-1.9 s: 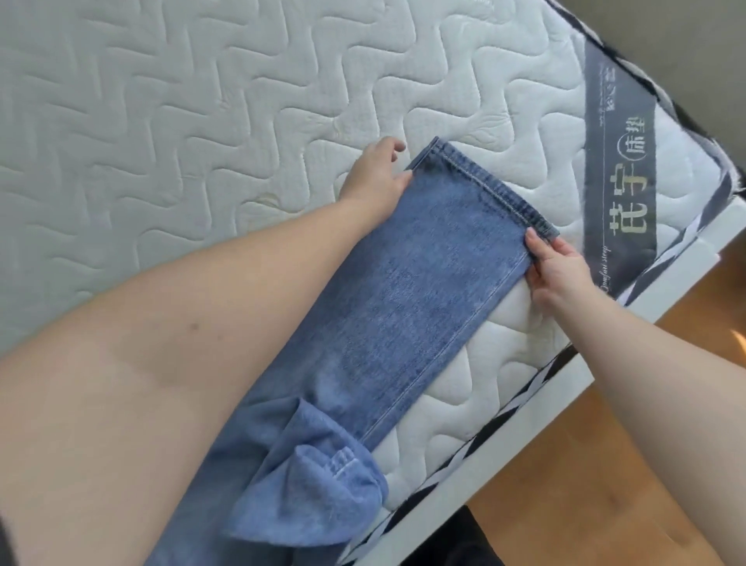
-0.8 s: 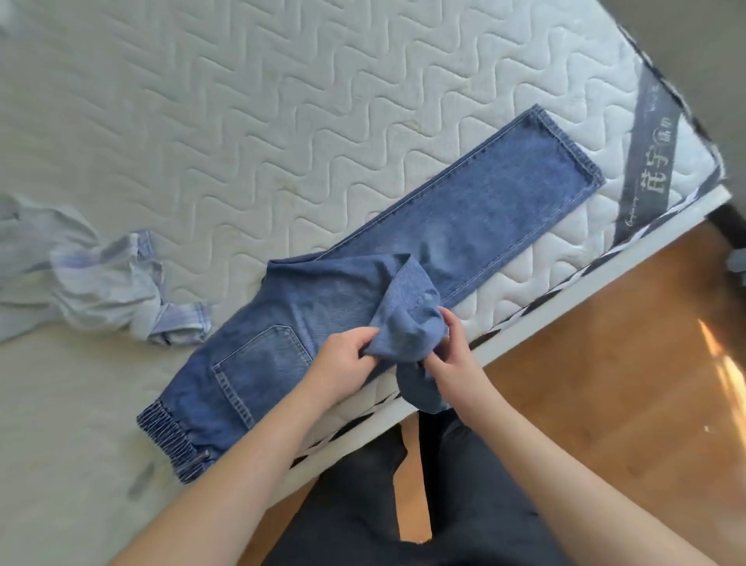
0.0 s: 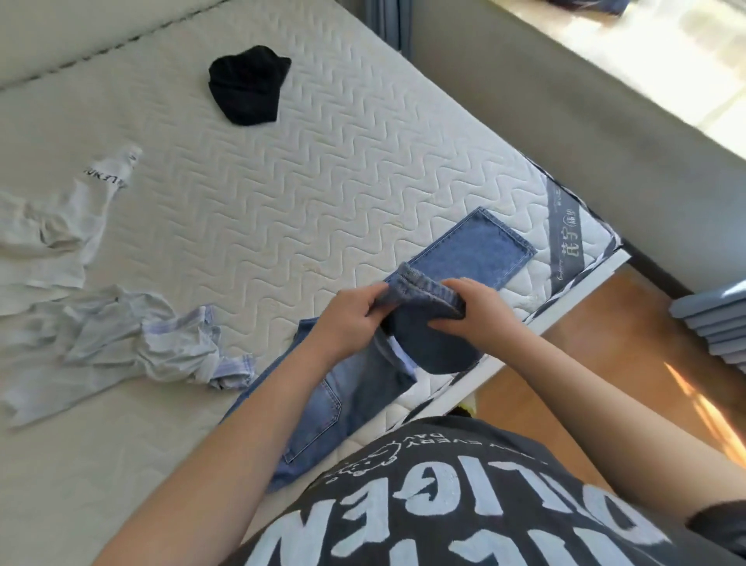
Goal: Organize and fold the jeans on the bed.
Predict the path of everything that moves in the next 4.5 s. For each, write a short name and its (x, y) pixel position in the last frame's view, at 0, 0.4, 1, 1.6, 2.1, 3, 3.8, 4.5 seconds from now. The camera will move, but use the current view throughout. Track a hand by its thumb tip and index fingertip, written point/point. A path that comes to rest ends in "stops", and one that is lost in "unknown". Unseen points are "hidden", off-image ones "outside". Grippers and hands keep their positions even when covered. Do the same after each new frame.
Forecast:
blue denim jeans: (379, 350) (375, 353) (360, 345) (401, 353) (438, 342) (458, 281) (463, 270) (478, 274)
left hand: (394, 301)/(391, 305) (388, 277)/(398, 265) (402, 341)/(438, 323) (452, 266)/(451, 266) (490, 234)/(484, 235) (515, 172)/(516, 172) (484, 206)/(480, 207) (491, 212)/(489, 206)
right hand: (428, 323)/(431, 294) (486, 249)/(472, 243) (429, 288)/(433, 270) (478, 303)/(488, 287) (558, 300)/(568, 304) (587, 232)/(590, 242) (535, 244)/(535, 252) (540, 249)/(550, 246)

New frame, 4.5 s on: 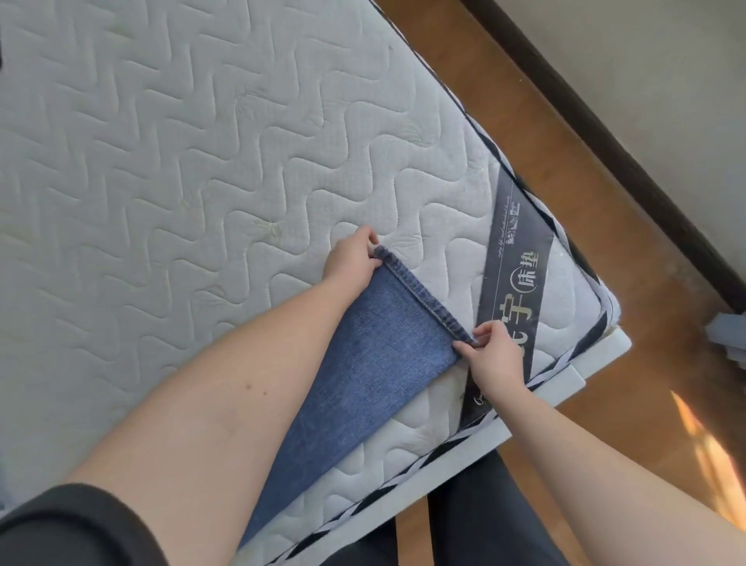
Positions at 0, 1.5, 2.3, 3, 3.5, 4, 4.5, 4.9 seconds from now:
blue denim jeans: (344, 385) (189, 502) (214, 480) (238, 466) (250, 450) stops
left hand: (377, 261)/(374, 248) (96, 525)/(93, 504) (109, 456)/(102, 458) (141, 513)/(134, 482) (144, 514)/(125, 485) (148, 515)/(124, 494) (158, 515)/(144, 489) (146, 503)/(142, 482)
right hand: (456, 342)/(473, 339) (163, 459)/(164, 437) (147, 447)/(151, 425) (169, 500)/(156, 472) (225, 423)/(221, 384) (125, 503)/(114, 472) (184, 441)/(177, 406) (226, 409)/(223, 376)

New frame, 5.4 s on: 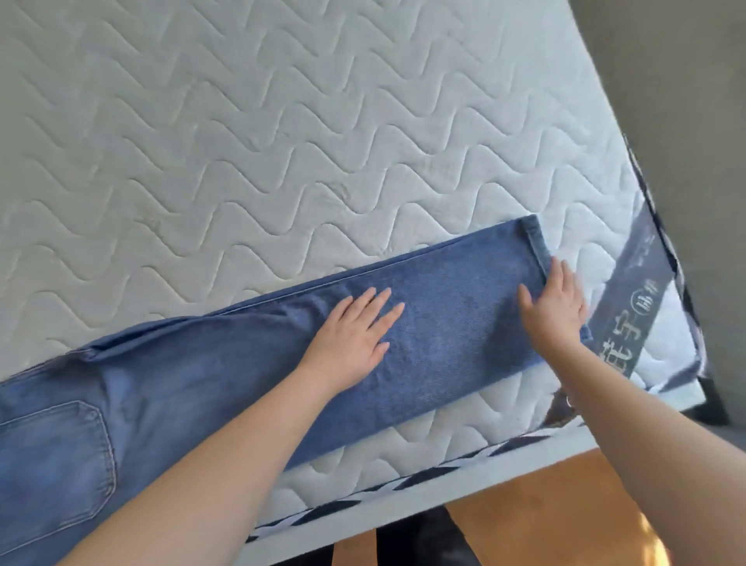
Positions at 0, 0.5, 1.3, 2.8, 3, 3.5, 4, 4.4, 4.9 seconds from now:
blue denim jeans: (256, 385) (301, 361) (215, 406) (150, 433) (144, 436) (138, 435) stops
left hand: (387, 340)/(398, 301) (434, 334)/(450, 289) (232, 325)/(238, 287) (64, 424)/(90, 391) (101, 378)/(108, 384) (107, 389)/(83, 364) (200, 426)/(174, 389) (213, 382)/(197, 343) (177, 412)/(148, 376)
right hand: (523, 286)/(557, 260) (530, 262)/(543, 260) (350, 295)/(346, 255) (106, 414)/(129, 359) (129, 424)/(130, 376) (272, 380)/(273, 337) (261, 342)/(268, 289) (258, 367)/(257, 325) (330, 393)/(331, 350)

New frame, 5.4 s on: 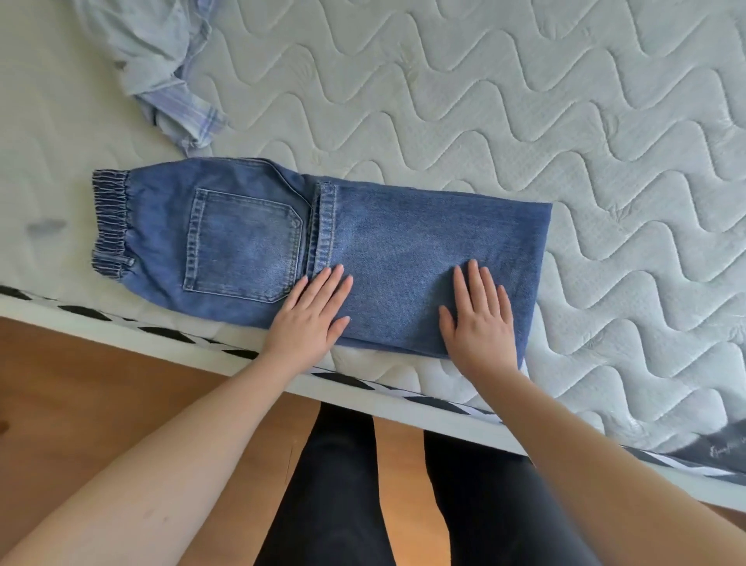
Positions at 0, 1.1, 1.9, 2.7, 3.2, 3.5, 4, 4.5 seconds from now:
blue denim jeans: (324, 263) (335, 256) (285, 263) (424, 268) (420, 272) stops
left hand: (345, 314)/(344, 276) (126, 210)/(101, 208) (145, 267)/(126, 149) (514, 242)/(489, 209) (415, 201)/(413, 180) (429, 199)/(404, 213) (432, 218)/(426, 202) (420, 258)/(429, 215)
right hand: (447, 308)/(463, 269) (345, 193)/(333, 181) (342, 207)/(335, 190) (563, 248)/(528, 245) (481, 266)/(506, 245) (490, 287)/(496, 270) (501, 278)/(532, 256) (466, 259)/(486, 217)

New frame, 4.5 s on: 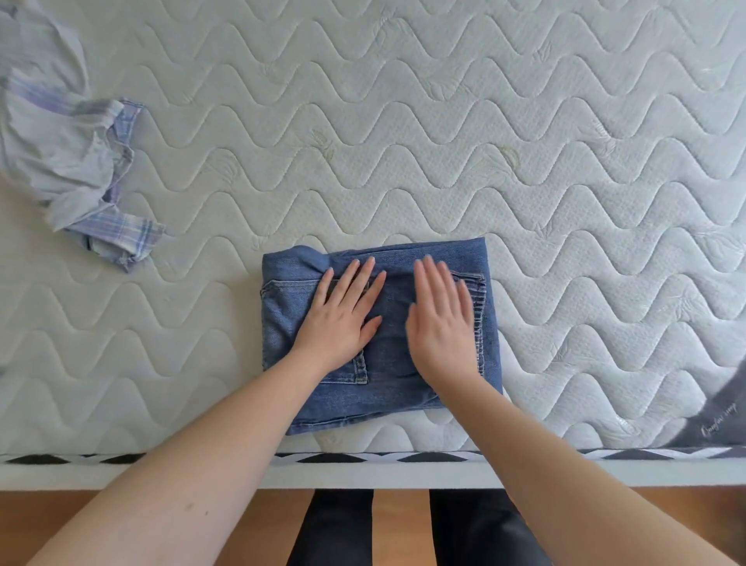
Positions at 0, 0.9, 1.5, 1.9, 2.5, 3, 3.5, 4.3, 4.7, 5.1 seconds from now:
blue denim jeans: (379, 333) (379, 333) (379, 331) (379, 332) (380, 335) (383, 334) (380, 334) outside hidden hidden
left hand: (376, 315)/(374, 272) (319, 369)/(313, 338) (282, 275)/(287, 290) (274, 279)/(255, 259) (313, 275)/(309, 274) (321, 265)/(292, 241) (303, 323)/(290, 318) outside/(318, 474) unknown
right hand: (418, 307)/(425, 264) (432, 324)/(489, 284) (437, 322)/(446, 307) (440, 323)/(446, 310) (439, 313)/(451, 303) (446, 285)/(455, 304) (445, 309)/(456, 294) outside unknown

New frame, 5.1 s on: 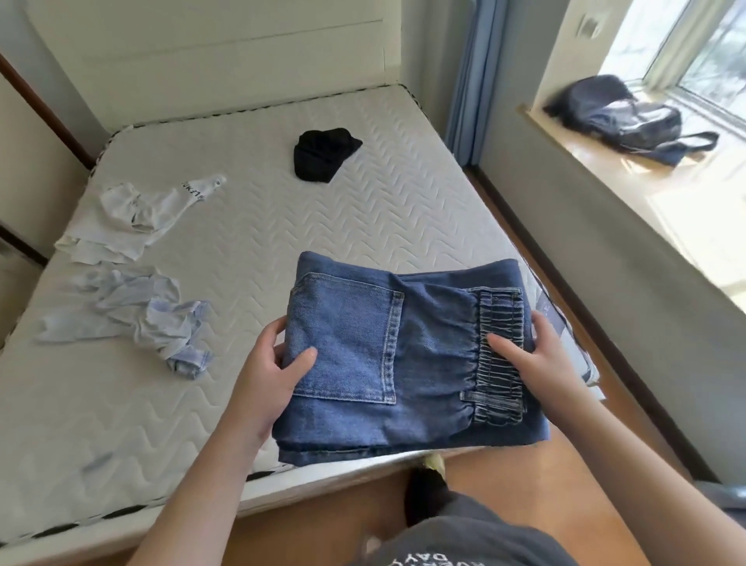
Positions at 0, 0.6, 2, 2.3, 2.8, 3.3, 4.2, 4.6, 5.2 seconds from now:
blue denim jeans: (410, 359) (662, 497) outside outside outside (694, 204) (591, 159) (519, 170) (462, 203)
left hand: (316, 351)/(301, 316) (529, 429)/(522, 383) (738, 300)/(706, 270) (734, 281)/(719, 255) (708, 246)/(695, 221) (632, 209)/(620, 189) (555, 167)/(542, 153) (483, 174)/(466, 165) (426, 208)/(412, 201)
right hand: (487, 332)/(507, 310) outside outside outside outside (740, 186)/(736, 174) (613, 142)/(607, 135) (545, 156)/(539, 156) (490, 197)/(486, 195)

